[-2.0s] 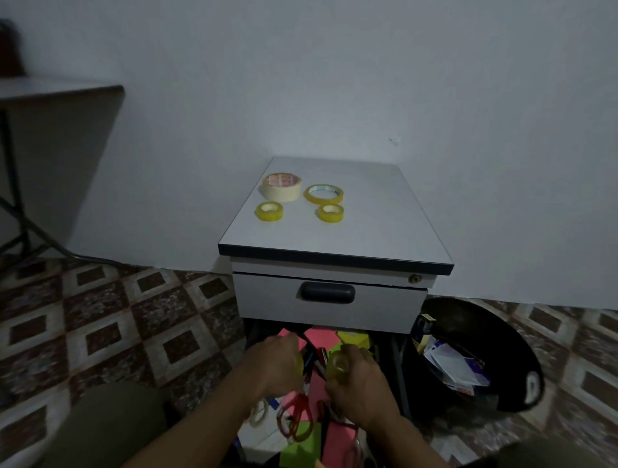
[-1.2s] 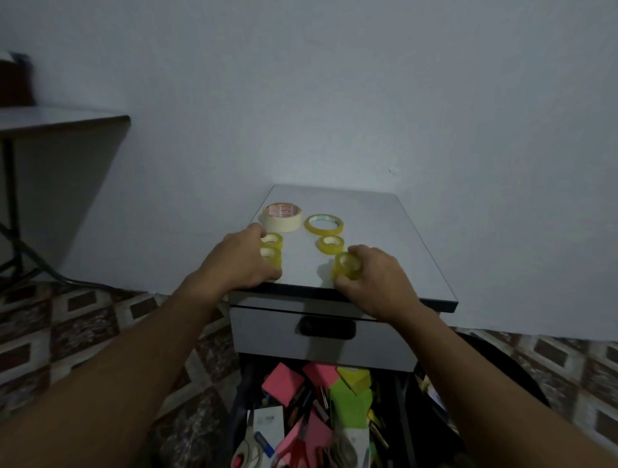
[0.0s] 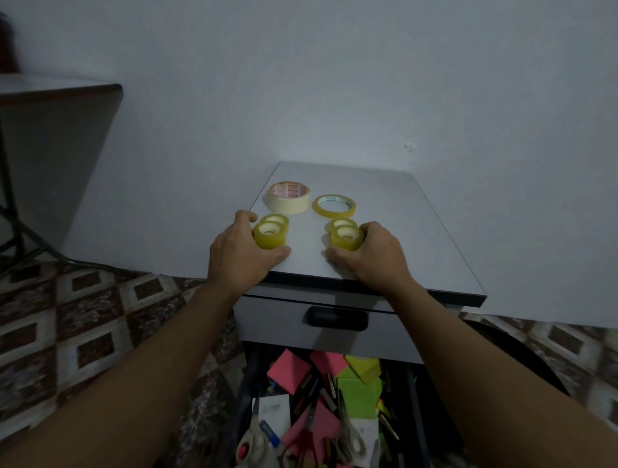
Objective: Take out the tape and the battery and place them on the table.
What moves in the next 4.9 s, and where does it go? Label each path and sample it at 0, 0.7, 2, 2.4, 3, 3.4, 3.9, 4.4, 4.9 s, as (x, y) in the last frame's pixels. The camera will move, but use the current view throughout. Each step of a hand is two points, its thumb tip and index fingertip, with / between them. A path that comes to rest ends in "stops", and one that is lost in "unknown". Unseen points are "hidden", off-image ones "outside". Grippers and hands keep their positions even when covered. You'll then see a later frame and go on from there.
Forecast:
left hand: (289, 246)/(255, 216) (276, 286)/(275, 281) (272, 439)/(280, 414) (281, 418)/(284, 398) (277, 403)/(282, 382) (268, 402)/(273, 381) (269, 390)/(269, 374) (272, 387)/(272, 372) (269, 391)/(268, 380)
right hand: (326, 247)/(357, 236) (374, 283)/(378, 265) outside/(383, 445) outside/(380, 447) outside/(383, 466) outside outside outside (383, 466)/(390, 455)

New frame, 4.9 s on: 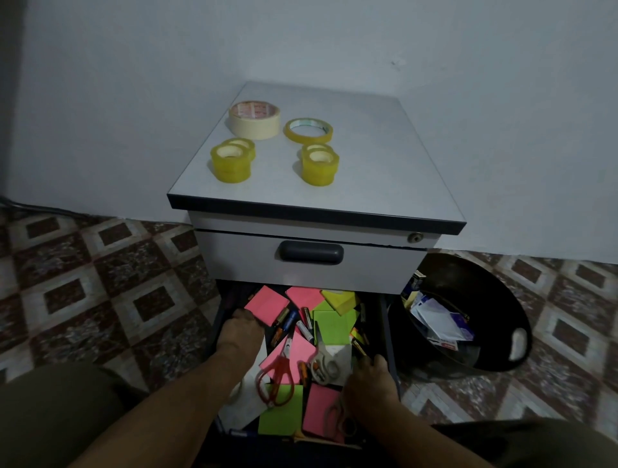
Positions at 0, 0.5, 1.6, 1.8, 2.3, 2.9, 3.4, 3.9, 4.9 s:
blue and black-gold batteries: hidden hidden hidden hidden hidden hidden (285, 309) (253, 116) (260, 141)
white and black batteries: hidden hidden hidden hidden hidden hidden hidden (354, 151) (306, 133)
left hand: (245, 327)/(244, 317) (247, 322)/(251, 306) (266, 353)/(266, 352) (263, 355)/(258, 348) (261, 355)/(261, 339) (268, 352)/(273, 345) (283, 319)/(295, 309) (253, 116)/(268, 108) (272, 137)/(268, 131)
right hand: (354, 384)/(361, 375) (351, 378)/(359, 365) (327, 380)/(327, 358) (329, 373)/(327, 356) (330, 374)/(328, 355) (324, 362)/(327, 355) (320, 331)/(320, 335) (342, 138)/(343, 144) (294, 128)/(303, 126)

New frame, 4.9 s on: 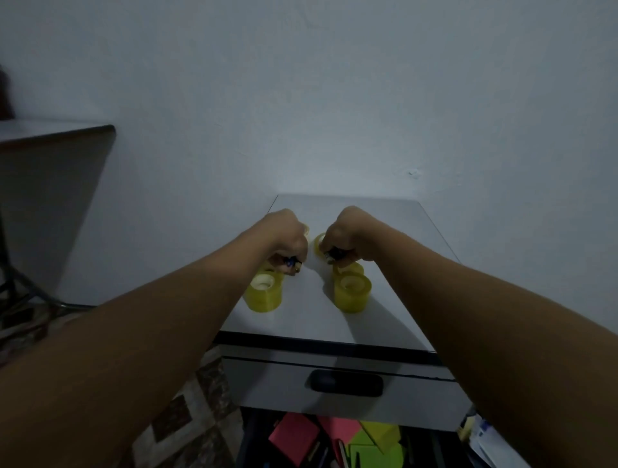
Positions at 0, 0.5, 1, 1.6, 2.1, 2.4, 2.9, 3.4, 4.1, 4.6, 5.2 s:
white and black batteries: (335, 254) (318, 266) (306, 271) stops
blue and olive batteries: hidden hidden hidden hidden hidden hidden (323, 464) (326, 455) hidden hidden (314, 439)
orange and white batteries: hidden hidden hidden hidden hidden hidden hidden hidden hidden outside (397, 455)
left hand: (303, 259)/(299, 252) (305, 257)/(292, 251) (278, 243)/(275, 253) (278, 245)/(271, 260) (296, 245)/(294, 264) (323, 371)/(320, 394) outside (326, 455)/(310, 442) (317, 462)/(312, 443) (323, 454)/(327, 449) (309, 450)/(320, 442)
right hand: (324, 249)/(333, 248) (313, 255)/(325, 248) (339, 236)/(337, 246) (366, 242)/(359, 250) (389, 275)/(384, 287) (394, 392)/(404, 420) outside outside outside outside outside

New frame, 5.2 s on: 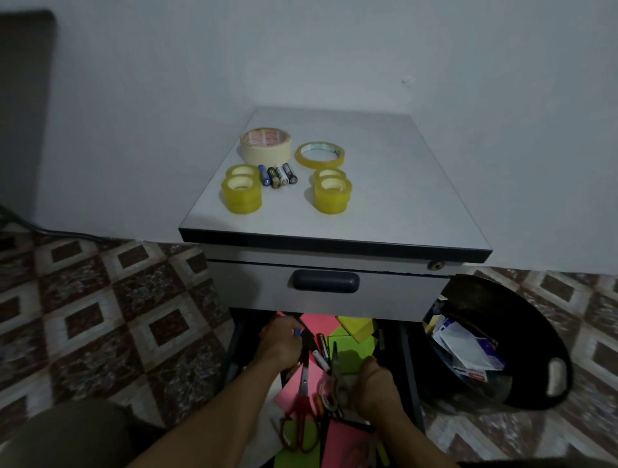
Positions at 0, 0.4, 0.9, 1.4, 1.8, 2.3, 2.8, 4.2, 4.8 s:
blue and olive batteries: (297, 332) (296, 306) (293, 243) (273, 159) (279, 167) (283, 169) stops
orange and white batteries: (367, 334) (361, 310) (351, 267) (314, 146) (306, 170) stops
right hand: (347, 382)/(365, 373) (342, 391)/(347, 393) (364, 283)/(352, 279) (306, 144)/(319, 141) (296, 163)/(306, 151) (307, 154)/(315, 148) (331, 134)/(328, 143) (370, 374)/(377, 381) (315, 349)/(323, 330)

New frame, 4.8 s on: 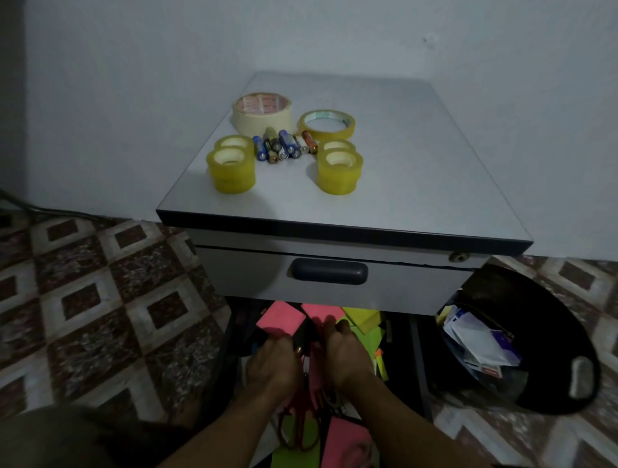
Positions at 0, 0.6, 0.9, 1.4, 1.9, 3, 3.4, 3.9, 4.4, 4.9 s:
copper and black batteries: hidden hidden hidden hidden hidden hidden (270, 240) (273, 146) (266, 167) (267, 175)
white batteries: hidden hidden hidden hidden hidden (336, 338) (353, 244) (298, 115) (293, 148) (293, 164)
left hand: (296, 349)/(288, 342) (273, 310)/(270, 310) (268, 320)/(268, 314) (267, 339)/(262, 310) (269, 338)/(273, 324) (295, 352)/(291, 366) (281, 225)/(289, 219) (289, 133)/(264, 122) (284, 158)/(263, 131) (282, 155)/(253, 129)
right hand: (318, 340)/(326, 319) (316, 343)/(321, 316) (317, 343)/(320, 319) (320, 378)/(320, 337) (313, 371)/(319, 342) (329, 341)/(353, 366) (342, 255)/(364, 276) (309, 116)/(314, 118) (282, 150)/(311, 135) (287, 145)/(306, 129)

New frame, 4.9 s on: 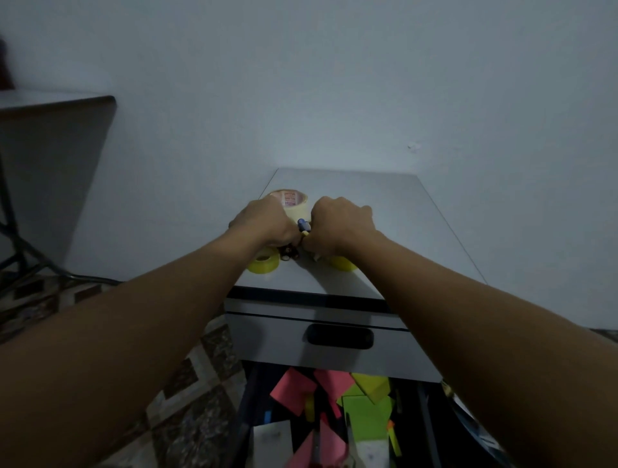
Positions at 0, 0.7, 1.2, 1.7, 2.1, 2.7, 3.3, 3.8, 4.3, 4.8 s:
small yellow tape roll: (310, 408) (310, 408) (310, 408) (310, 408) (310, 408) (331, 406) (329, 401) (309, 436) (304, 455) (303, 459)
left hand: (300, 239)/(278, 219) (291, 234)/(268, 221) (291, 217)/(281, 220) (311, 331)/(304, 347) (308, 407)/(301, 417) (313, 430)/(327, 390) (327, 411)/(332, 399) (307, 447)/(313, 435) (301, 463)/(301, 451) (298, 461)/(300, 449)
right hand: (305, 233)/(319, 221) (305, 231)/(321, 225) (321, 215)/(319, 216) (364, 307)/(363, 320) (387, 413)/(404, 422) (381, 430)/(395, 392) (385, 417)/(403, 381) (329, 463)/outside outside/(372, 455) outside/(370, 438)

